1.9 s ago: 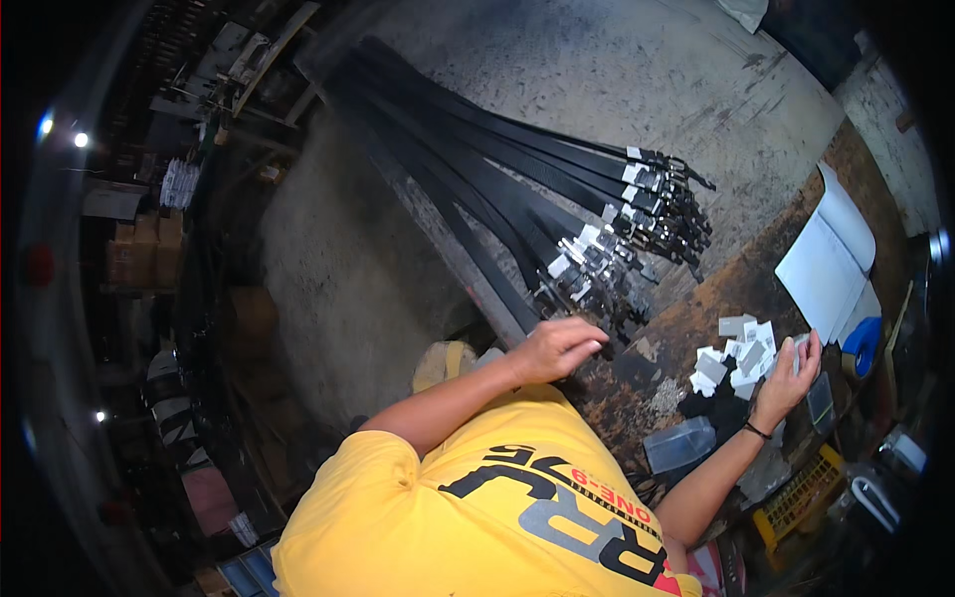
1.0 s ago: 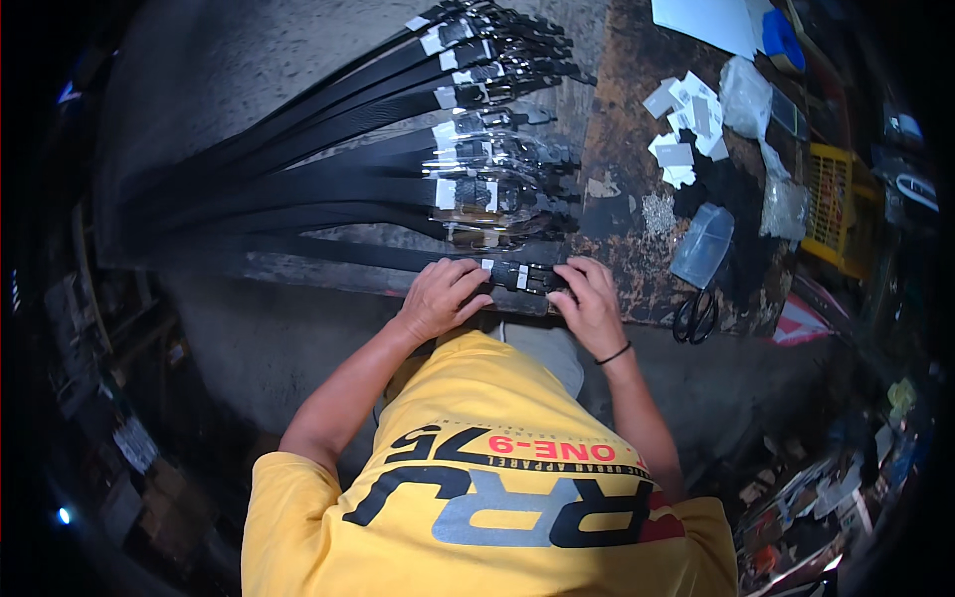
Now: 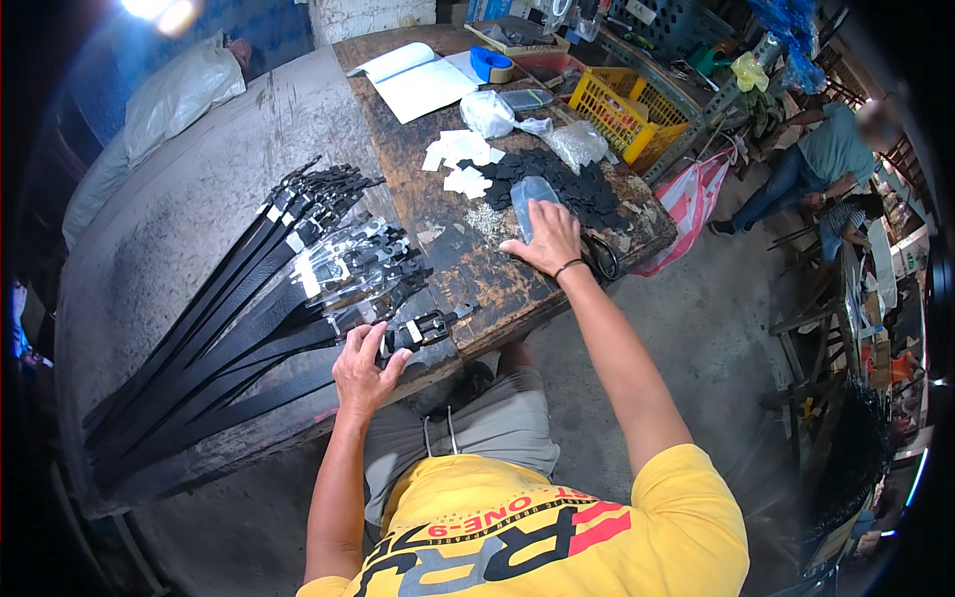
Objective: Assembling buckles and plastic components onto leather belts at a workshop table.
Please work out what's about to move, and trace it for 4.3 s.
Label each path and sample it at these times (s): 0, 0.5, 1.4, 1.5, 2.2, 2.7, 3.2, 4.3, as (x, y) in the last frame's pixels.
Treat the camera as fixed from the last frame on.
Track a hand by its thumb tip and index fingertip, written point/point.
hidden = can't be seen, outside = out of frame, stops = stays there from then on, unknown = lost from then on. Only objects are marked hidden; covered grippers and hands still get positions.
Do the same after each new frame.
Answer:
black leather belt with buckle: (291, 391) (269, 396) stops
clear plastic buckle sleeve: (534, 209) (506, 256) (431, 351) (428, 347) (424, 365) (422, 381) (410, 353) (403, 383)
left hand: (406, 354)/(382, 325) (407, 320)/(394, 294) (422, 338)/(424, 293) (422, 340)/(422, 298) (414, 360)/(432, 324) (372, 344)/(437, 334) (424, 372)/(384, 319) (390, 353)/(402, 332)
right hand: (519, 232)/(536, 202) (513, 222)/(509, 227) (434, 314)/(421, 286) (429, 306)/(424, 281) (428, 313)/(429, 294) (418, 332)/(420, 324) (421, 313)/(416, 305) (396, 327)/(392, 309)

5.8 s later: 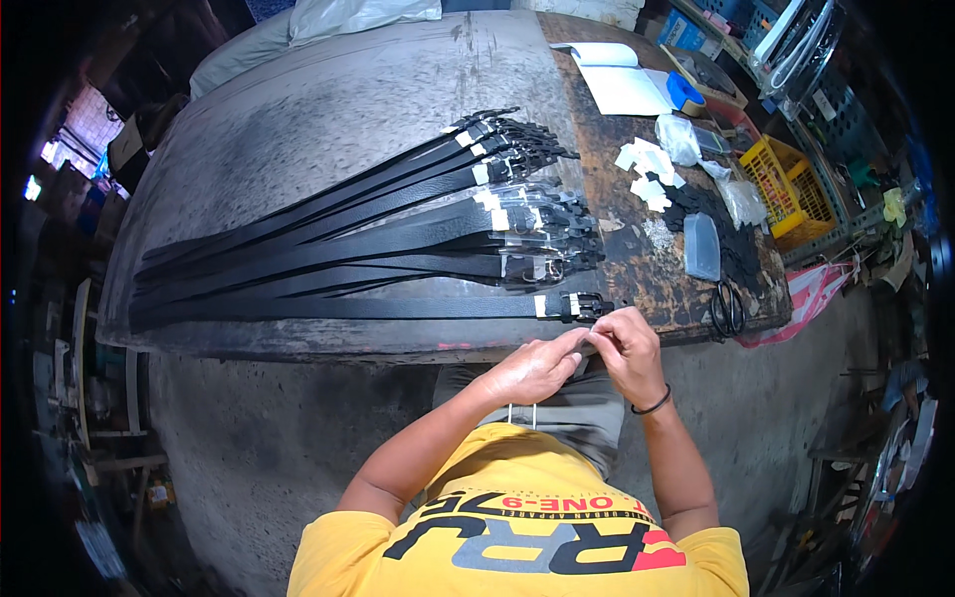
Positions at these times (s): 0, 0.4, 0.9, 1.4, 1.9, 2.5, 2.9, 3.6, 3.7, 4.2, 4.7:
clear plastic buckle sleeve: (579, 352) (584, 365) (591, 373) (602, 351) (585, 390) (589, 393) (598, 314) (579, 326) (578, 329) (571, 325) (585, 341)
left hand: (574, 360)/(579, 333) (568, 373)/(593, 340) (578, 391)/(608, 362) (590, 367)/(591, 302) (579, 428)/(606, 374) (565, 431)/(591, 385) (563, 330)/(557, 263) (533, 307)/(545, 297) (535, 314)/(546, 306) (523, 327)/(533, 322) (544, 351)/(551, 344)
right hand: (593, 335)/(598, 328) (601, 351)/(606, 344) (596, 376)/(607, 360) (608, 336)/(610, 341) (600, 390)/(594, 382) (595, 416)/(579, 400) (626, 352)/(613, 329) (607, 345)/(594, 323) (609, 349)/(595, 326) (612, 336)/(587, 322) (626, 346)/(604, 333)

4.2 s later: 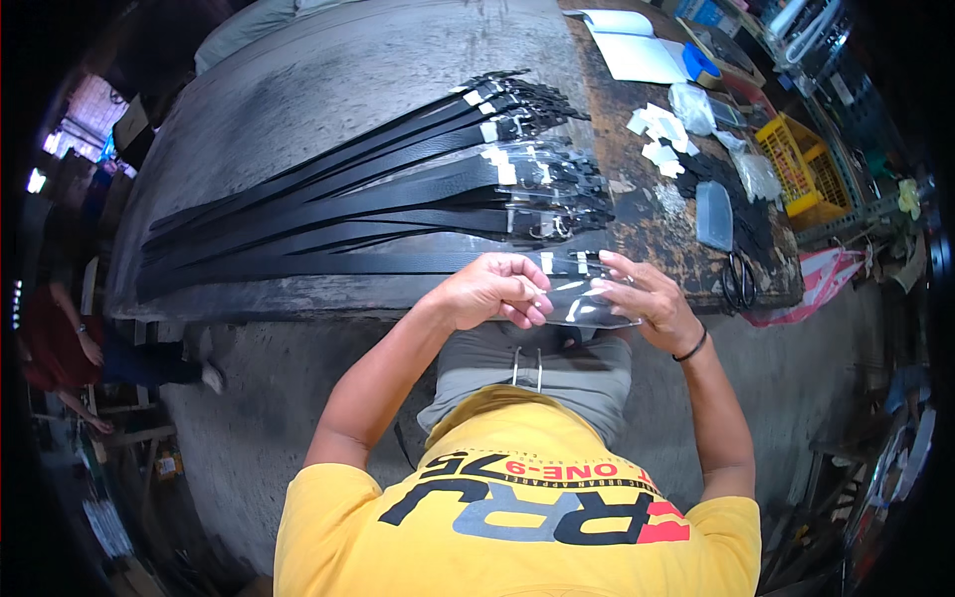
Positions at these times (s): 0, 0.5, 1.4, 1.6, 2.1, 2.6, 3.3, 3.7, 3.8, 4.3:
clear plastic buckle sleeve: (582, 291) (596, 308) (556, 325) (563, 344) (578, 358) (587, 376) (601, 333) (613, 318) (613, 319) (623, 320)
left hand: (533, 290)/(543, 286) (553, 316)/(561, 309) (518, 310)/(513, 309) (524, 337)/(536, 316) (546, 345)/(558, 325) (556, 352)/(570, 342) (569, 370)/(606, 276) (593, 335)/(612, 286) (596, 336)/(613, 289) (599, 341)/(609, 273)
right hand: (624, 305)/(598, 288) (638, 316)/(616, 301) (595, 334)/(573, 318) (595, 358)/(576, 342) (579, 389)/(571, 364) (600, 418)/(594, 387) (624, 379)/(630, 346) (613, 360)/(620, 320) (617, 348)/(616, 320) (658, 335)/(649, 333)

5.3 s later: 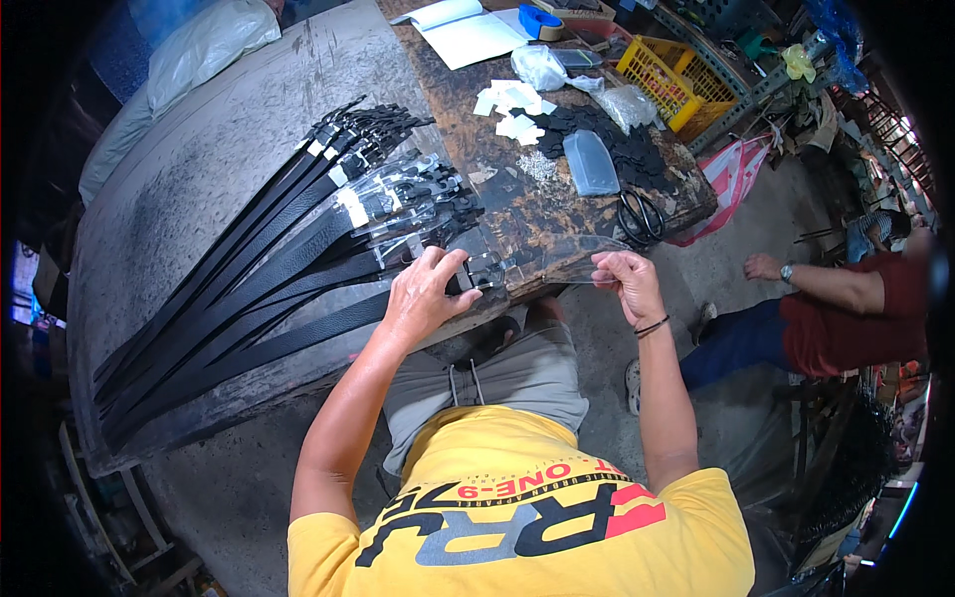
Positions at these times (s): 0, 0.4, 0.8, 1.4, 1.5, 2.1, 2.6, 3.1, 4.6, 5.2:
black leather belt with buckle: (313, 331) (300, 340) (298, 342) (248, 375) (235, 383) (224, 394) (225, 391) (218, 384) (257, 374) (310, 380)
clear plastic buckle sleeve: (564, 261) (561, 255) (552, 264) (506, 270) (507, 269) (491, 266) (493, 266) (488, 267) (480, 267) (463, 268)
left hand: (472, 293)/(463, 257) (473, 297)/(463, 259) (468, 300)/(461, 257) (454, 297)/(454, 239) (450, 293)/(454, 234) (448, 290)/(452, 260) (448, 297)/(452, 266) (451, 307)/(457, 273) (447, 300)/(439, 289) (421, 305)/(412, 297)
right hand: (611, 254)/(601, 265) (612, 245)/(603, 257) (609, 249)/(597, 261) (552, 252)/(545, 260) (550, 251)/(542, 259) (525, 249)/(519, 251) (535, 242)/(523, 251) (534, 247)/(532, 252) (531, 249)/(526, 251) (504, 267)/(504, 264)

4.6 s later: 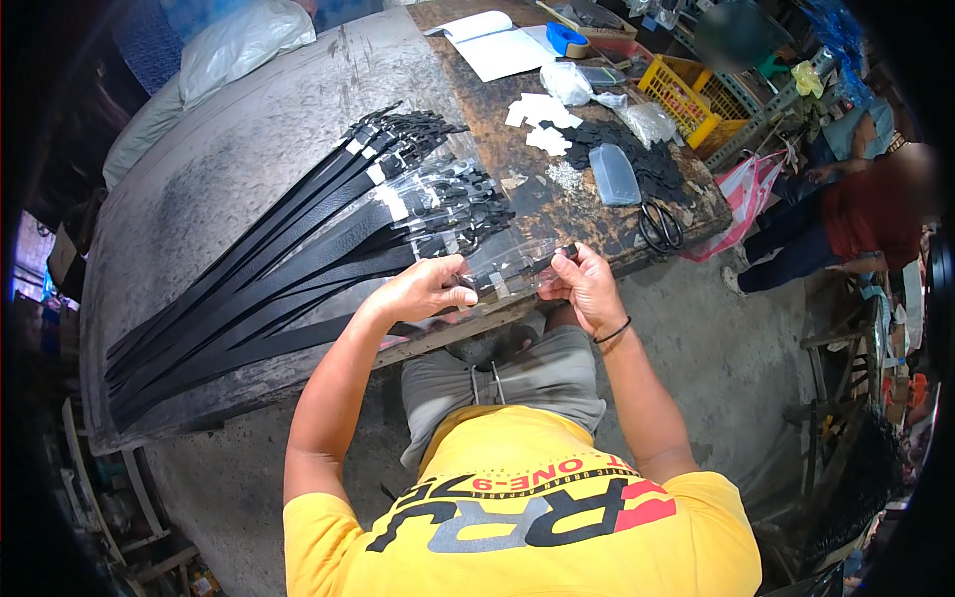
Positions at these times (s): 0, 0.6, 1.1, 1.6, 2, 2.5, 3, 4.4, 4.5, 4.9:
black leather belt with buckle: (316, 333) (321, 337) (311, 349) (319, 338) (318, 342) (310, 348) (314, 350) (282, 360) (291, 362) (339, 366)
clear plastic buckle sleeve: (510, 270) (501, 270) (499, 272) (499, 283) (498, 280) (499, 281) (494, 282) (571, 261) (613, 243) (713, 221)
left hand: (478, 299)/(470, 289) (452, 304)/(444, 296) (452, 305)/(445, 302) (461, 303)/(446, 306) (453, 288)/(455, 283) (454, 304)/(464, 285) (458, 305)/(454, 300) (418, 339)/(406, 299) (386, 346)/(375, 309) (214, 433)/(197, 392)
right hand: (560, 255)/(554, 258) (533, 271)/(533, 269) (548, 261)/(539, 268) (574, 251)/(557, 260) (578, 248)/(561, 256) (583, 239)/(568, 247) (573, 248)/(560, 256) (574, 272)/(539, 247) (611, 252)/(584, 224) (722, 240)/(708, 205)

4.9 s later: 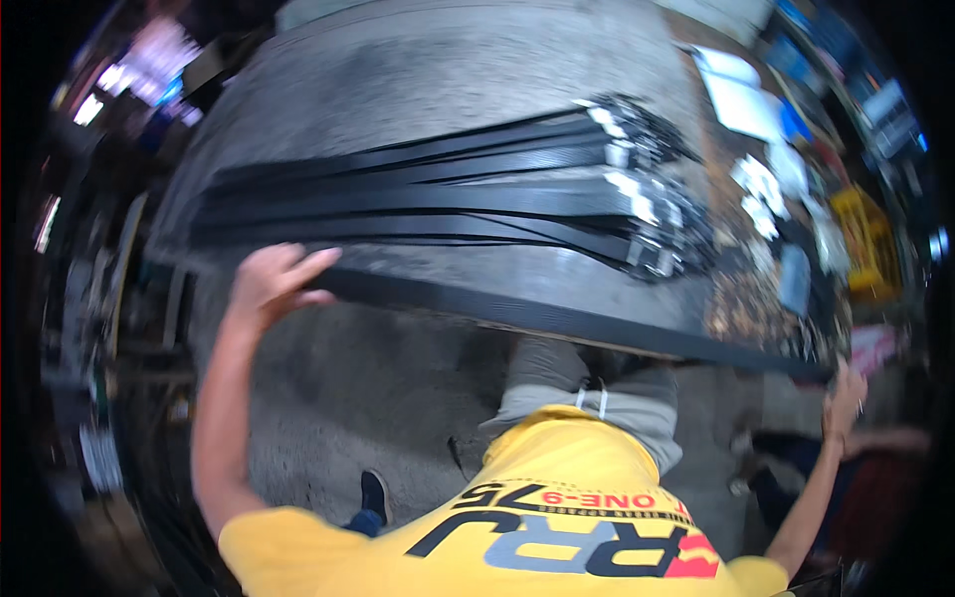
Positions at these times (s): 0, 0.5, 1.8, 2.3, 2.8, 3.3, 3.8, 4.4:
black leather belt with buckle: (507, 310) (499, 233) (475, 231) stops
clear plastic buckle sleeve: (839, 373) (677, 281) stops
black leather belt with buckle: hidden hidden (495, 168) (446, 153) (490, 152) (519, 232) (520, 294) (509, 293)
left hand: (322, 300)/(334, 252) (336, 213)/(319, 164) (437, 243)/(391, 201) (436, 225)/(381, 191) (405, 150)/(375, 126) (286, 209)/(272, 152) (302, 195)/(303, 159) (644, 343)/(647, 309)
right hand: (834, 393)/(843, 358) (646, 301)/(664, 241) (650, 174)/(647, 155) (707, 144)/(702, 119) (842, 249)/(848, 224) (851, 351)/(854, 338) (676, 336)/(676, 324) (688, 349)/(701, 317)

